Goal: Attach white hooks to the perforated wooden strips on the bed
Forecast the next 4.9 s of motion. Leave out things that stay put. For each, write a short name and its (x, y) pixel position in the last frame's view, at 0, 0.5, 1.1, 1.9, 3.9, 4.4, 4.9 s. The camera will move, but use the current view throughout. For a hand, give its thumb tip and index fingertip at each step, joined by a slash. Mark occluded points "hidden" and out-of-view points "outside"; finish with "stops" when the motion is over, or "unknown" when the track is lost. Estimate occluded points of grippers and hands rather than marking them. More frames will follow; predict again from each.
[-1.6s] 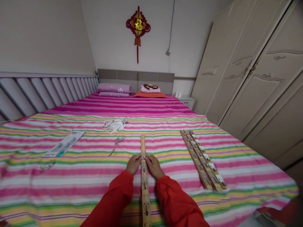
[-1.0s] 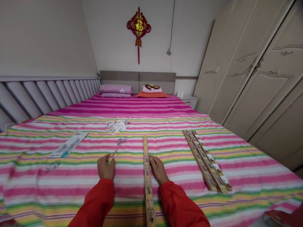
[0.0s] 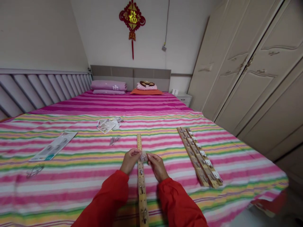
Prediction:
perforated wooden strip: (142, 179) (142, 179) (142, 179) (142, 179) (141, 173) stops
clear adhesive hook: (143, 157) (143, 152) (140, 146) (139, 150) (140, 153) stops
left hand: (143, 153)/(141, 153) (143, 151)/(142, 151) (139, 146)/(137, 146) (139, 147)/(137, 148) (135, 151)/(133, 148) (113, 143)/(111, 143) (117, 143)/(117, 144)
right hand: (148, 156)/(147, 154) (146, 152)/(146, 149) (142, 147)/(141, 145) (141, 149)/(142, 148) (141, 151)/(140, 148) unknown

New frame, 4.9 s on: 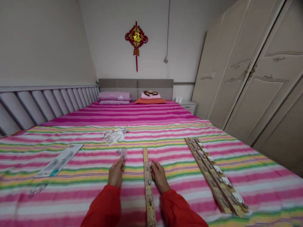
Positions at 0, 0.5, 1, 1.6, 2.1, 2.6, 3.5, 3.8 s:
clear adhesive hook: (124, 153) (141, 157) (146, 153) (146, 155) (146, 155) (146, 159) stops
left hand: (124, 157)/(123, 157) (143, 161)/(142, 162) (146, 155)/(145, 154) (145, 156)/(144, 157) (145, 157)/(144, 157) (144, 158)/(142, 157) (146, 160)/(146, 154) (145, 159)/(145, 154)

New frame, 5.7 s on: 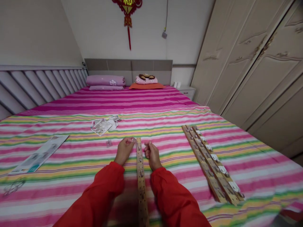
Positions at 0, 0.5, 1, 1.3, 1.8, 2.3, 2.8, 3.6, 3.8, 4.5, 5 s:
clear adhesive hook: (134, 141) (143, 144) (144, 143) (141, 138) (139, 138) (138, 139) (138, 141) (139, 139) (139, 139) (137, 137) (139, 134)
left hand: (136, 140)/(133, 143) (143, 141)/(141, 143) (144, 142)/(141, 139) (140, 139)/(138, 135) (138, 138)/(136, 137) (137, 140)/(136, 138) (137, 141)/(136, 139) (140, 138)/(138, 136) (140, 138)/(138, 136) (138, 133)/(136, 137) (138, 130)/(136, 132)
right hand: (150, 140)/(145, 144) (149, 142)/(146, 143) (146, 144)/(146, 143) (144, 141)/(145, 138) (141, 138)/(142, 135) (141, 139)/(142, 137) (140, 140)/(141, 139) (141, 140)/(143, 137) (141, 140)/(143, 137) (142, 138)/(141, 138) (144, 136)/(143, 137)

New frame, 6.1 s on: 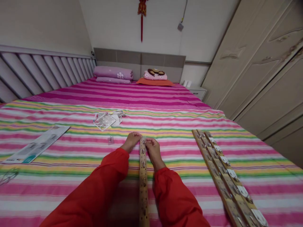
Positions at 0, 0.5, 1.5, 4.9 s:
perforated wooden strip: (143, 182) (143, 182) (143, 185) (238, 226)
left hand: (143, 137)/(141, 138) (142, 139)/(140, 136) (140, 139)/(139, 137) outside
right hand: (145, 142)/(146, 140) (145, 142)/(146, 137) (147, 142)/(146, 137) outside

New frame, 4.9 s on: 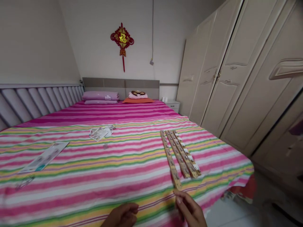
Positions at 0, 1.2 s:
left hand: (136, 214)/(138, 206) (129, 192)/(125, 179)
right hand: (178, 198)/(175, 193) (189, 182)/(185, 190)

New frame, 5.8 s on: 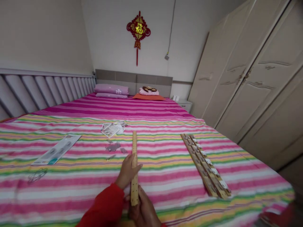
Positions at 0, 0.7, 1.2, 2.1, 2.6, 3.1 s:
wooden strip with clear hooks: (197, 164) (200, 163) (192, 166) (161, 156) (138, 160) (126, 160)
left hand: (138, 163)/(135, 154) (139, 164)/(137, 156) (139, 164)/(137, 157) (162, 191)/(168, 188) (128, 154)/(127, 150) (128, 154)/(130, 156)
right hand: (140, 184)/(130, 193) (218, 188)/(212, 189) (197, 190)/(194, 188) (168, 184)/(164, 178) (146, 187)/(142, 181) (133, 190)/(130, 186)

